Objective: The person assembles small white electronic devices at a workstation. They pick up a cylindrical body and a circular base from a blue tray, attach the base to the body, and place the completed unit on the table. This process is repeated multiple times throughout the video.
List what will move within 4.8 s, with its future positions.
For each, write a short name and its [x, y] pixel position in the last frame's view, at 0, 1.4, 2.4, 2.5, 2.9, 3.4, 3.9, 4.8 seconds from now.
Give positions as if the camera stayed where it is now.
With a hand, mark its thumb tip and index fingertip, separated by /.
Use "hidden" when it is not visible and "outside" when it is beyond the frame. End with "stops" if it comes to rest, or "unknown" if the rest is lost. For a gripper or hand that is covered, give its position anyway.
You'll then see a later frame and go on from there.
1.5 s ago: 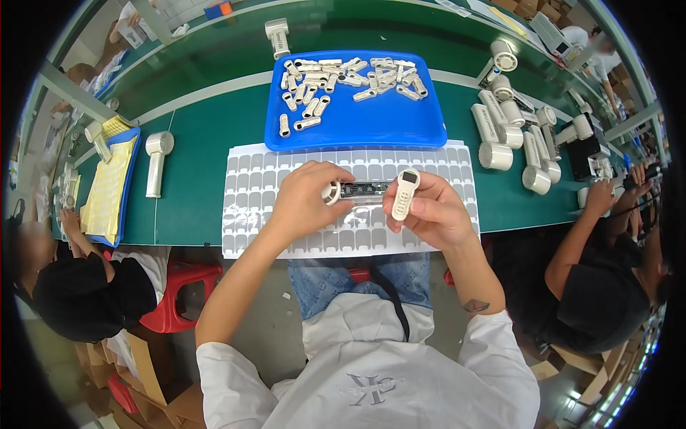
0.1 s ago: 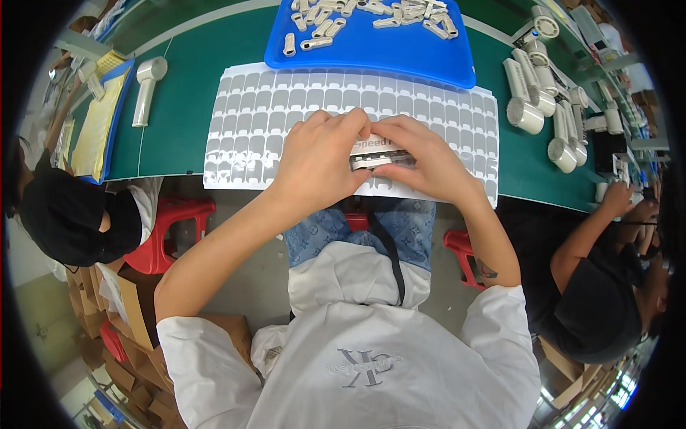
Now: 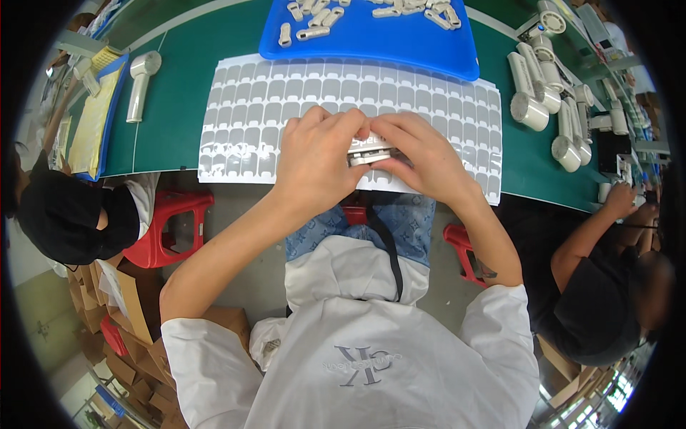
white handheld fan: [364, 147] [354, 145] [364, 205] [363, 207] [358, 202] [357, 259] [382, 93] [381, 94]
small white button panel: [369, 157] hidden hidden hidden hidden hidden [395, 109] [391, 108]
left hand: [361, 164]/[360, 134] [335, 150]/[309, 108] [366, 164]/[358, 156] [364, 166]/[357, 158] [358, 164]/[350, 159] [347, 266]/[338, 216] [376, 111]/[371, 69] [376, 112]/[387, 81]
right hand: [379, 165]/[373, 124] [391, 168]/[386, 128] [390, 188]/[374, 189] [387, 189]/[372, 191] [381, 186]/[369, 188] [384, 291]/[368, 241] [399, 120]/[397, 81] [401, 117]/[402, 86]

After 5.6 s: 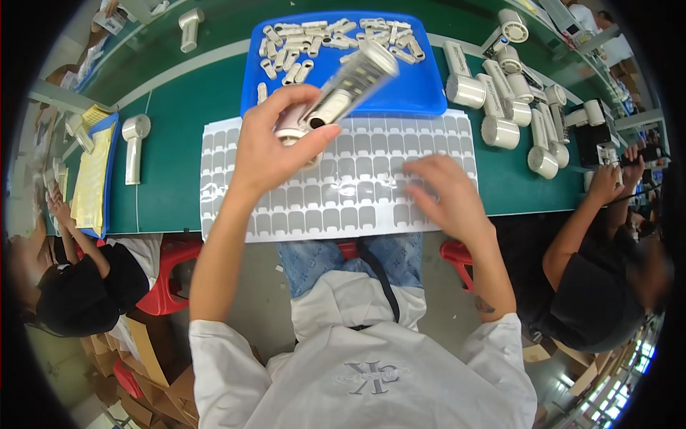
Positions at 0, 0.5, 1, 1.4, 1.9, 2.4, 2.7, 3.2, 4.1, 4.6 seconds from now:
white handheld fan: [332, 104] [311, 138] [346, 164] [353, 170] [386, 193] stops
small white button panel: [332, 107] [283, 130] hidden hidden hidden hidden hidden hidden hidden hidden
grey sticker: [383, 192] [383, 192] [383, 192] [400, 187] [460, 220] [398, 210] [395, 208] stops
left hand: [337, 135]/[325, 99] [257, 117]/[316, 97] [370, 162]/[366, 147] [389, 170]/[375, 162] [410, 200]/[396, 184] [412, 208]/[400, 181] stops
right hand: [414, 189]/[411, 168] [406, 194]/[404, 184] [412, 199]/[410, 178] [405, 197]/[403, 183] [448, 223]/[460, 202] [399, 212]/[420, 150] [398, 212]/[419, 152] [397, 211]/[416, 155] stops

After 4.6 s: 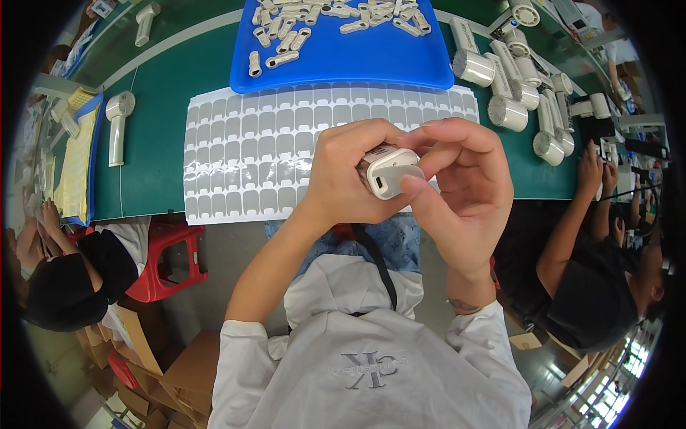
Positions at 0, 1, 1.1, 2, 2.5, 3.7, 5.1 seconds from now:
white handheld fan: [389, 172] [391, 171] [390, 171] [357, 142] outside outside outside
white handheld fan: [471, 56] [471, 56] [471, 56] [471, 56] [471, 56] [468, 52] [336, 144]
grey sticker: [401, 180] [402, 177] [401, 177] [364, 137] hidden hidden hidden
left hand: [419, 182]/[405, 150] [417, 179]/[406, 151] [416, 179]/[406, 150] [384, 142]/[389, 115] [294, 145]/[278, 85] [255, 115]/[242, 123] [332, 168]/[309, 112]
right hand: [401, 185]/[426, 125] [401, 183]/[425, 124] [402, 182]/[425, 122] [406, 147]/[356, 172] [360, 9]/[347, 5] [461, 88]/[460, 50] [361, 54]/[363, 49]

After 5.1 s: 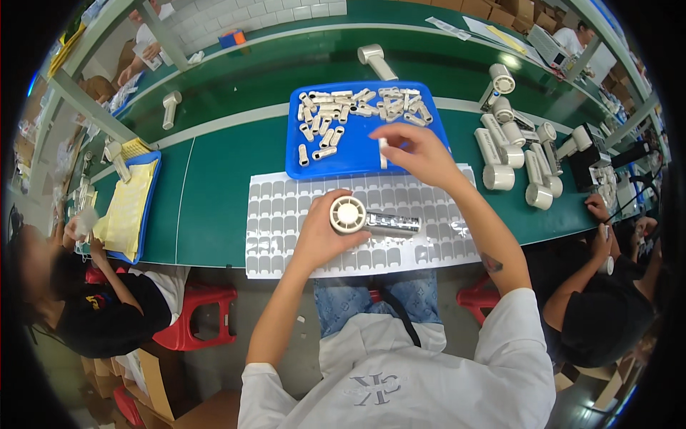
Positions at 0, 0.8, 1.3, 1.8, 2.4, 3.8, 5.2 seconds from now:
white handheld fan: [370, 219] [380, 224] [388, 214] [384, 215] [393, 235] [351, 218] [417, 232]
small white button panel: [383, 153] [389, 214] [397, 203] [393, 210] [396, 231] hidden hidden
left hand: [366, 238]/[348, 195] [374, 236]/[385, 203] [375, 222]/[378, 199] [381, 224]/[381, 202] [386, 238]/[387, 223] [353, 197]/[344, 184] [432, 242]/[429, 220]
right hand: [384, 150]/[384, 146] [401, 217]/[394, 208] [405, 211]/[399, 198] [404, 215]/[397, 206] [407, 235]/[400, 206] [428, 255]/[424, 243] [431, 242]/[450, 207]

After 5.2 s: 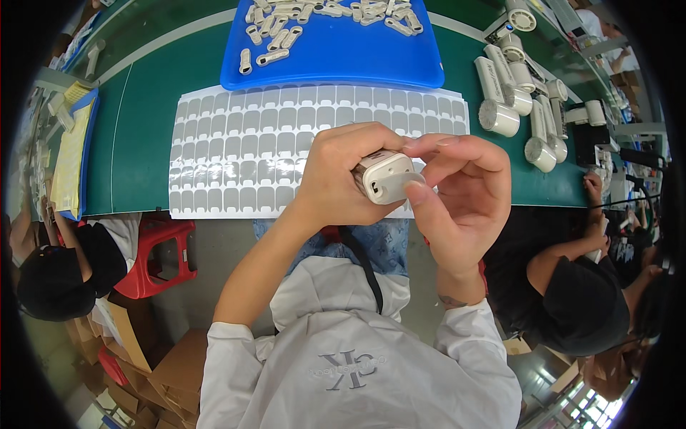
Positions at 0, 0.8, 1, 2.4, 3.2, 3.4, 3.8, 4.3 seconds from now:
white handheld fan: [384, 177] [381, 176] [381, 176] [305, 132] outside outside outside outside
grey sticker: [402, 187] [398, 186] [399, 185] [333, 135] hidden hidden hidden hidden
left hand: [406, 186]/[404, 155] [407, 190]/[405, 157] [408, 190]/[405, 157] [369, 153]/[356, 128] [204, 114]/[200, 116] [217, 116]/[214, 126] [214, 117]/[211, 127] [211, 110]/[209, 121]
right hand: [404, 191]/[443, 144] [400, 190]/[437, 149] [400, 191]/[433, 153] [405, 171]/[395, 177] outside outside outside [454, 52]/[471, 50]

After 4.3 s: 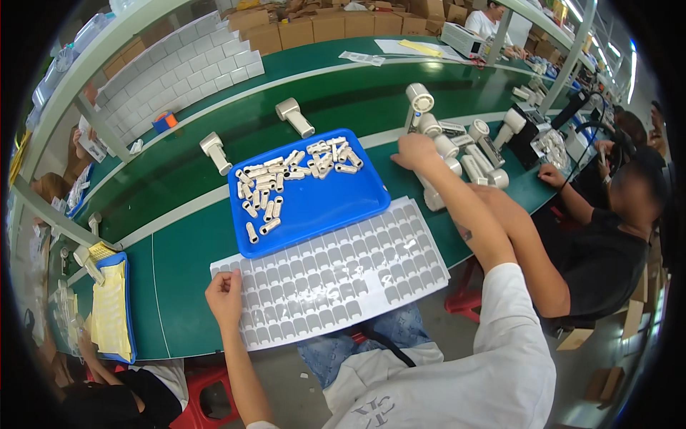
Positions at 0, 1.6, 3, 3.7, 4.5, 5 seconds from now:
white handheld fan: [435, 181] [435, 181] [337, 260] [368, 274] [295, 277] [312, 275]
small white button panel: hidden hidden [343, 262] [366, 290] [296, 270] hidden
left hand: [236, 271]/[237, 279] [308, 250]/[295, 244] [341, 280]/[337, 259] [356, 293]/[355, 278] [310, 279]/[287, 254] [322, 265]/[303, 247]
right hand: [390, 158]/[402, 148] [339, 176]/[335, 170] [359, 266]/[346, 258] [371, 294]/[358, 272] [400, 289]/[394, 278] [399, 290]/[391, 278]

